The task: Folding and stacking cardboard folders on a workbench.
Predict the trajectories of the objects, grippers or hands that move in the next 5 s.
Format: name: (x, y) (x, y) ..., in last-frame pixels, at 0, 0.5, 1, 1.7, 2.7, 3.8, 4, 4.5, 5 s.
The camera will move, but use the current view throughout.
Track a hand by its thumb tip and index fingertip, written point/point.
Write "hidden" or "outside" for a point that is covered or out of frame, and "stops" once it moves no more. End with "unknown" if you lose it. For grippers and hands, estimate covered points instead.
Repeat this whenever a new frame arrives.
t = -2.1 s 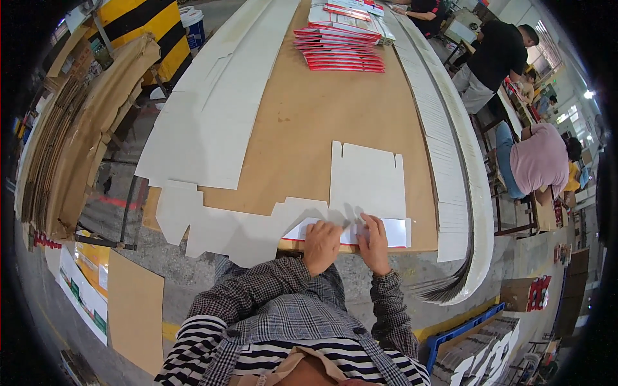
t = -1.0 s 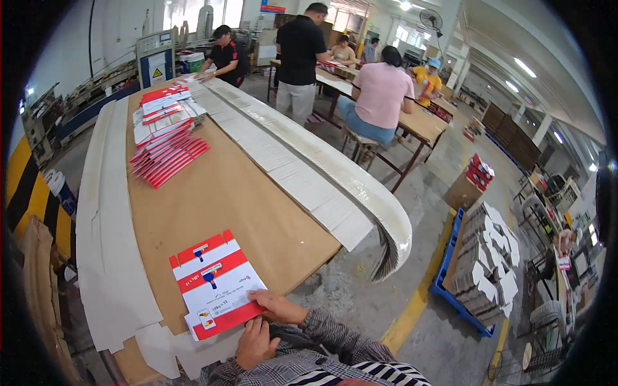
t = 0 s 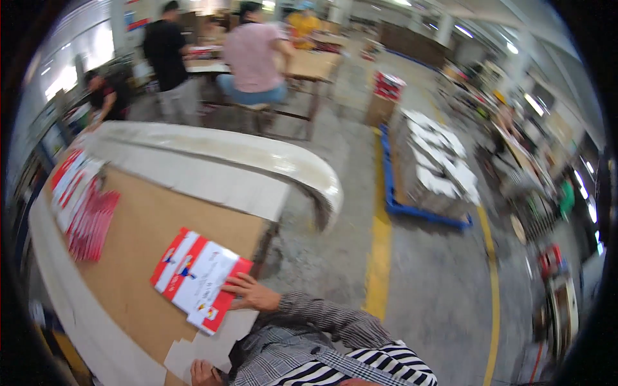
left hand: (213, 364)/(210, 363) (202, 351)/(193, 343) (216, 381)/(206, 370) (223, 368)/(207, 356) (234, 369)/(236, 364) (219, 345)/(210, 342) (220, 344)/(212, 342) (220, 336)/(211, 334) (202, 317)/(200, 324)
right hand: (242, 306)/(229, 308) (231, 306)/(220, 308) (239, 304)/(228, 301) (250, 293)/(234, 297) (237, 300)/(235, 292) (242, 306)/(251, 300) (243, 308)/(253, 300) (248, 308)/(259, 302) (266, 323)/(259, 316)

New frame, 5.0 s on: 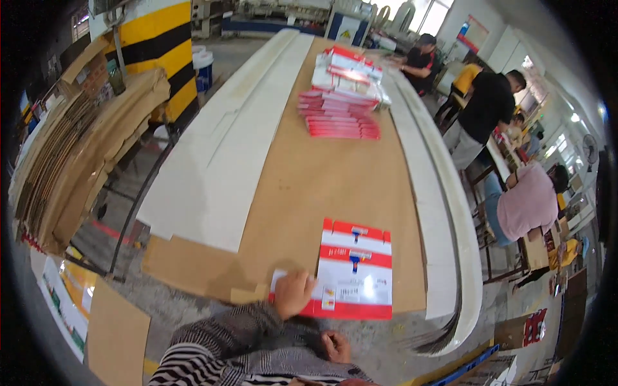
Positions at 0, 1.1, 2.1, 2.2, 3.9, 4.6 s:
red and white cardboard folder: (350, 274) (346, 136) hidden hidden hidden hidden
red and white cardboard folder: hidden (197, 224) (193, 208) (201, 203) (318, 272) (319, 281)
left hand: (315, 283)/(305, 282) (234, 291)/(233, 290) (136, 208)/(130, 213) (142, 202)/(139, 207) (316, 320)/(323, 306) (317, 325)/(332, 311)
right hand: (324, 341)/(328, 332) (339, 138)/(340, 142) (311, 267)/(311, 263) (310, 268)/(311, 263) (351, 307)/(345, 299) (337, 313)/(331, 310)

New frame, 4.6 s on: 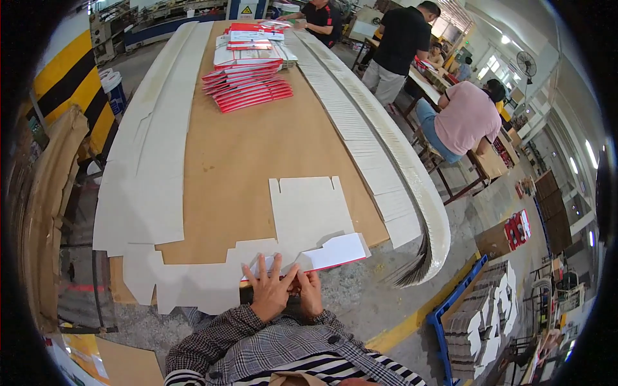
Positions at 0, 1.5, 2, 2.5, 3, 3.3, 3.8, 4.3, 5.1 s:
red and white cardboard folder: (275, 246) (270, 240) (278, 227) (273, 229) (271, 233) (276, 227) (281, 229) (283, 227) (294, 226)
left hand: (287, 288)/(295, 269) (199, 273)/(195, 266) (229, 298)/(230, 282) (243, 286)/(235, 272) (206, 298)/(215, 298) (246, 287)/(239, 282) (248, 280)/(246, 271) (252, 281)/(248, 272) (260, 237)/(250, 238)
right hand: (301, 269)/(295, 268) (315, 268)/(297, 264) (301, 262)/(306, 249) (299, 264)/(301, 258) (302, 272)/(303, 266) (306, 274)/(306, 268) (303, 268)/(313, 274) (299, 276)/(312, 280) (294, 276)/(301, 278)

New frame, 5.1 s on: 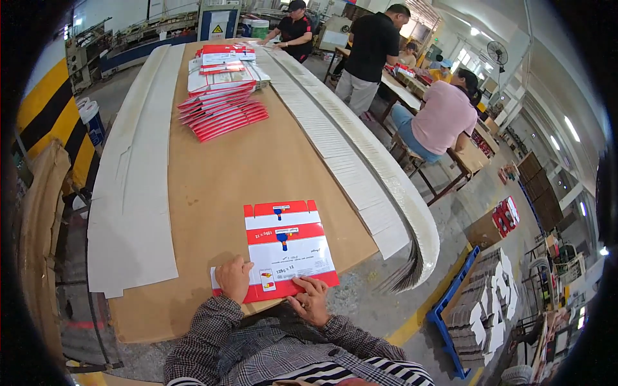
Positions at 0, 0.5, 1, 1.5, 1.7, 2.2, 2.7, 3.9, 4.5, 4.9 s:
red and white cardboard folder: (284, 253) (293, 254) (256, 218) (226, 141) (231, 129) hidden hidden hidden hidden hidden
red and white cardboard folder: hidden hidden hidden (127, 250) (127, 250) (129, 261) (125, 250) (251, 280) stops
left hand: (252, 266)/(242, 269) (285, 303)/(277, 293) (192, 308)/(190, 307) (199, 326)/(196, 325) (202, 313)/(197, 312) (102, 279)/(93, 281) (87, 264)/(86, 270) (255, 303)/(248, 297) (280, 305)/(281, 291) (283, 308)/(286, 291)
right hand: (290, 300)/(297, 300) (293, 302)/(297, 291) (310, 213)/(301, 208) (226, 142)/(226, 150) (231, 147)/(229, 148) (264, 270)/(261, 273) (260, 266)/(257, 264) (334, 271)/(339, 262) (309, 285)/(299, 280) (292, 301)/(288, 302)

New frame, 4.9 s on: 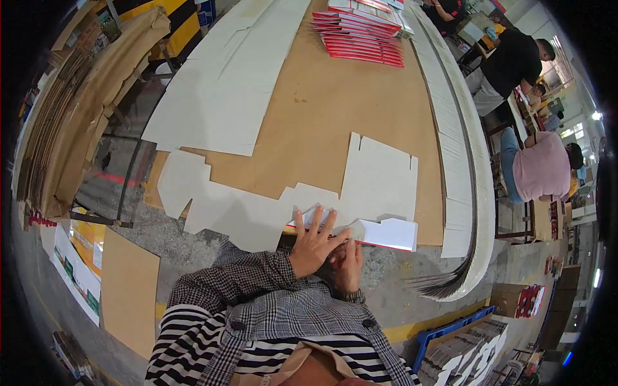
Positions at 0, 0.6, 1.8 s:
red and white cardboard folder: (323, 205) (285, 185) (340, 197)
left hand: (334, 245)/(348, 231) (315, 272)/(318, 263) (271, 228)/(270, 208)
right hand: (345, 243)/(340, 243) (333, 236)/(339, 231) (355, 232)/(367, 215)

